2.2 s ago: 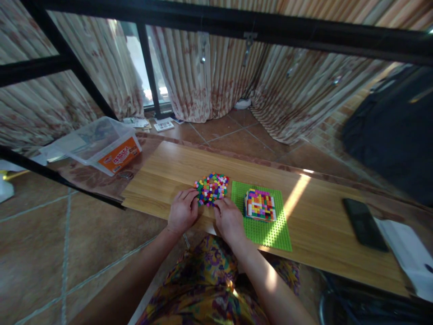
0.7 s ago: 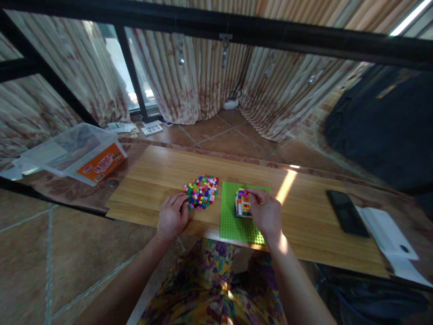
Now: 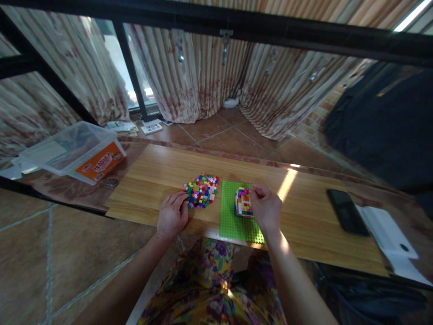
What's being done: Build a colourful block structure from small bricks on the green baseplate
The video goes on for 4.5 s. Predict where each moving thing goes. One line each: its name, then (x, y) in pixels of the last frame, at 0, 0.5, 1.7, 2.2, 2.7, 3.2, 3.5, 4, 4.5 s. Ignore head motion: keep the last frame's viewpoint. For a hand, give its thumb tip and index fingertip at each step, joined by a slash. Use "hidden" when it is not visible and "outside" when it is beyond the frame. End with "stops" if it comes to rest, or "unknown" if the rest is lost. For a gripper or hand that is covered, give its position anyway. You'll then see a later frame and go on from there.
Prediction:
small magenta brick: hidden hidden hidden hidden (250, 190) (261, 192) (261, 193) (252, 191) (251, 190)
right hand: (253, 190)/(251, 187) (252, 190)/(251, 186) (207, 207)/(204, 207) (208, 202)/(205, 205) (254, 194)/(250, 191) (264, 195)/(261, 192) (262, 194)/(260, 193) (257, 192)/(250, 193) (255, 190)/(249, 192)

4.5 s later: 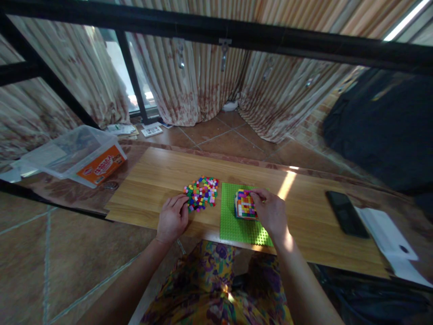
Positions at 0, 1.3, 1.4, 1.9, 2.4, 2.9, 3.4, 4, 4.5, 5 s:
small dark brick: hidden hidden hidden hidden hidden (240, 194) (251, 193) (256, 195) stops
right hand: (254, 193)/(249, 194) (253, 192)/(251, 191) (254, 193)/(252, 191) (212, 208)/(208, 208) (210, 206)/(210, 206) (244, 196)/(241, 194) (255, 197)/(250, 194) (261, 197)/(256, 195) stops

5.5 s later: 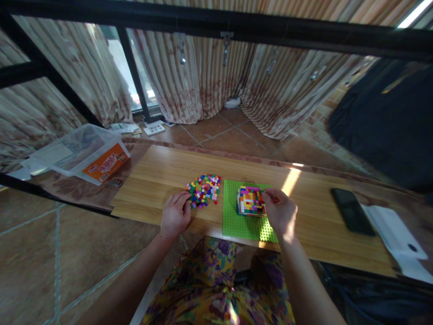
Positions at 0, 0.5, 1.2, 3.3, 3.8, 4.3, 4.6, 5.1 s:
small purple brick: hidden hidden hidden hidden hidden (201, 175) (225, 218) (245, 218)
left hand: (189, 202)/(192, 196) (189, 202)/(192, 196) (189, 202)/(193, 196) (189, 201)/(191, 196) (200, 178)/(202, 173) (202, 179)/(207, 174) (223, 217)/(225, 207) (236, 218)/(234, 208)

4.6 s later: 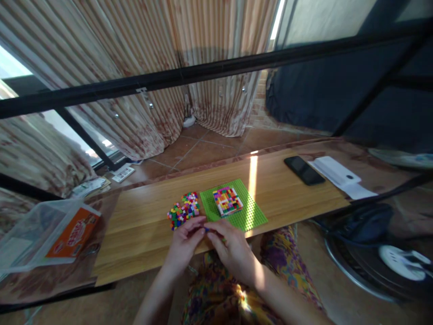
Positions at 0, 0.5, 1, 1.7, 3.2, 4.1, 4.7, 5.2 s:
small purple brick: (206, 229) (221, 220) (230, 188) (227, 187) hidden hidden hidden hidden
small red brick: hidden hidden hidden hidden hidden (205, 201) (238, 190) (231, 188)
left hand: (205, 229)/(205, 219) (215, 224)/(213, 216) (170, 230)/(167, 224) (174, 229)/(174, 223) stops
right hand: (209, 234)/(201, 227) (226, 220)/(221, 220) (232, 189)/(229, 190) (228, 189)/(226, 187) (184, 202)/(185, 202) (206, 202)/(205, 201) (238, 190)/(239, 188) (231, 189)/(232, 187)

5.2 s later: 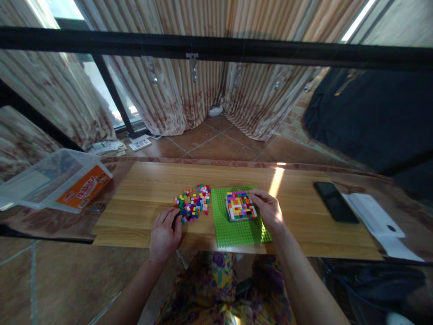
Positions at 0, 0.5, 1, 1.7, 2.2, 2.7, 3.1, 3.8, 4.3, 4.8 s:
right hand: (250, 195)/(250, 194) (247, 193)/(246, 190) (250, 195)/(247, 194) (207, 211)/(202, 211) (187, 209)/(186, 208) (203, 205)/(200, 205) (206, 209)/(201, 209) (202, 210)/(199, 209) stops

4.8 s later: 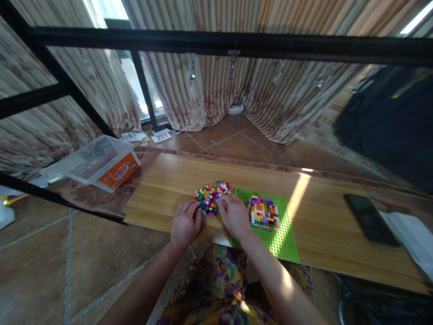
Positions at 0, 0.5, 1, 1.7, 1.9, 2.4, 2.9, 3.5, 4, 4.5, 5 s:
small light blue brick: (219, 201) (249, 205) (265, 204) (263, 205) hidden hidden hidden hidden hidden hidden hidden
left hand: (200, 210)/(202, 205) (200, 210)/(202, 204) (200, 209)/(202, 203) (200, 209)/(201, 204) (200, 209)/(201, 204) (199, 210)/(202, 204) (198, 210)/(202, 204) (198, 220)/(203, 207) (202, 222)/(206, 213) (205, 218)/(205, 215) (202, 216)/(203, 215)
right hand: (221, 202)/(218, 203) (252, 208)/(249, 203) (267, 205)/(263, 204) (268, 205)/(260, 206) (268, 206)/(259, 206) (244, 212)/(237, 210) (207, 215)/(202, 211) (206, 216)/(200, 213) (208, 218)/(206, 216) (208, 215)/(207, 218) (212, 215)/(208, 217)

